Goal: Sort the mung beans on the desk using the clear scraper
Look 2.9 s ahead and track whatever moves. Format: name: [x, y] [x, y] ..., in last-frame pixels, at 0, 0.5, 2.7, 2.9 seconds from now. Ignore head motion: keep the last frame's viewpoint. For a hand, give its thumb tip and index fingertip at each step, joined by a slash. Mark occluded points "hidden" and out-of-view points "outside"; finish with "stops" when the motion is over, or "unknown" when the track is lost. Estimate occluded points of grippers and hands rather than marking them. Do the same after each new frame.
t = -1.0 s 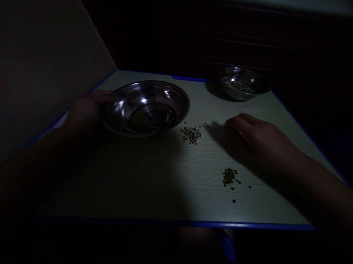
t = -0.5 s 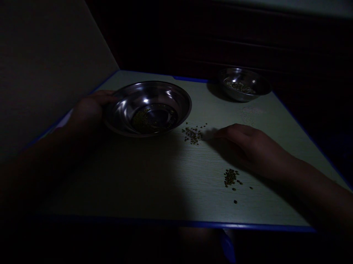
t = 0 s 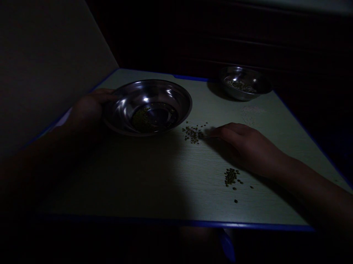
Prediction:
clear plastic scraper: [210, 134] [209, 142] [206, 136] [207, 138]
right hand: [222, 144]/[210, 136] [225, 149]/[210, 144] stops

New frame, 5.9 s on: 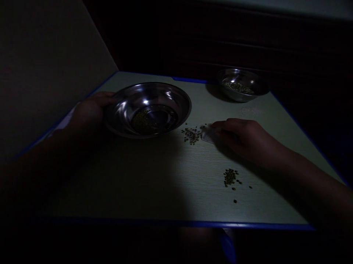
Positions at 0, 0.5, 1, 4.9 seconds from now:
clear plastic scraper: [209, 133] [222, 122] [220, 119] [215, 141]
right hand: [220, 136]/[209, 129] [230, 122]/[223, 119] [236, 124]/[227, 116] [233, 148]/[219, 143]

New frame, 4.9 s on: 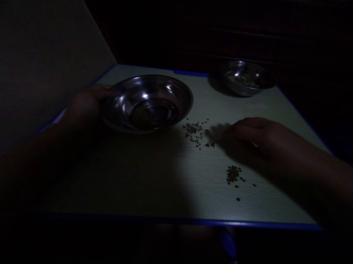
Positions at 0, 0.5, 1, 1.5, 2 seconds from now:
clear plastic scraper: [217, 136] [218, 148] [228, 163] [225, 137] [215, 143]
small bunch of green mung beans: [211, 144] [215, 151] [232, 166] [234, 169] [234, 169]
right hand: [237, 144]/[222, 139] [238, 154]/[220, 149] [251, 164]/[232, 169] [245, 146]/[227, 142] [239, 149]/[217, 142]

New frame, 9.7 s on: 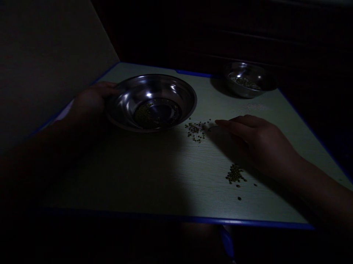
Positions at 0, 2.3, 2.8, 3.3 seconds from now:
clear plastic scraper: [213, 128] [223, 144] [232, 161] [224, 138]
right hand: [232, 136]/[218, 123] [243, 153]/[221, 143] [257, 165]/[234, 171] [235, 130]/[226, 125]

